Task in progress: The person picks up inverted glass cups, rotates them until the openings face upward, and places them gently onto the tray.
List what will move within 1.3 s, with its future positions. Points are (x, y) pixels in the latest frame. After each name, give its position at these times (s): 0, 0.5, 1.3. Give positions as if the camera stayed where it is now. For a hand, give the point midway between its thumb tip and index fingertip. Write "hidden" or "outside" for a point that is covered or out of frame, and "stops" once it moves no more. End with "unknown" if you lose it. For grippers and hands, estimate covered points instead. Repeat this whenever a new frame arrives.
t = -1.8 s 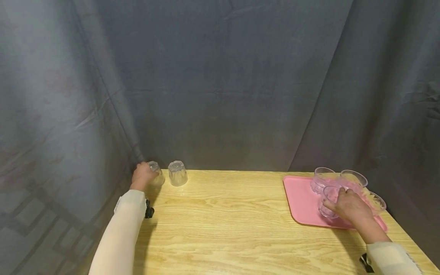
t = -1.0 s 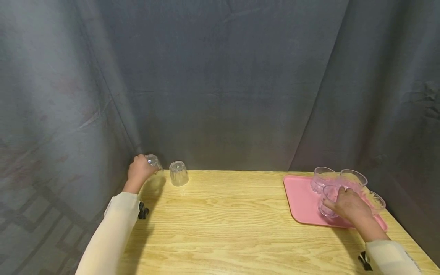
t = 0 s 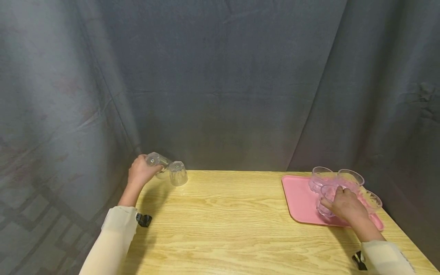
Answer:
clear faceted glass cup: (159, 164) (165, 166) (182, 168)
left hand: (153, 162) (158, 164) (173, 166)

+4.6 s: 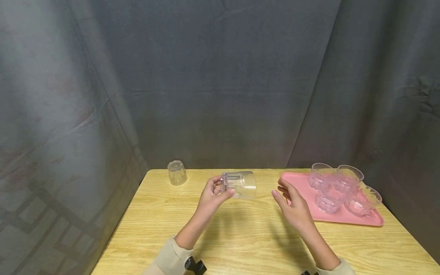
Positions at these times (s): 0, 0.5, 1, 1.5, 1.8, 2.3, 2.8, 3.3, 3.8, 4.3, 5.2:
clear faceted glass cup: (239, 184) (248, 186) (252, 187) (256, 187) (259, 187) (265, 186) (271, 184) (275, 181) (278, 179) (283, 177) (292, 171)
left hand: (230, 185) (239, 186) (243, 187) (247, 187) (251, 187) (258, 186) (264, 185) (268, 182) (273, 181) (277, 179) (282, 187)
right hand: (280, 186) (277, 187) (274, 187) (276, 186) (277, 187) (281, 185) (286, 185) (292, 181) (299, 178) (303, 175) (309, 167)

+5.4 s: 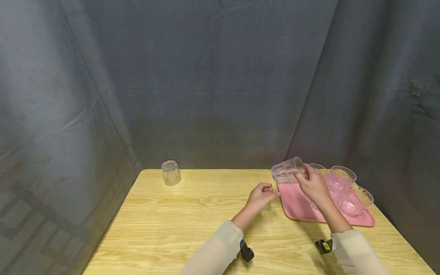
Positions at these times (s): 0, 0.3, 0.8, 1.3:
left hand: (279, 191) (281, 194) (285, 199) (287, 205)

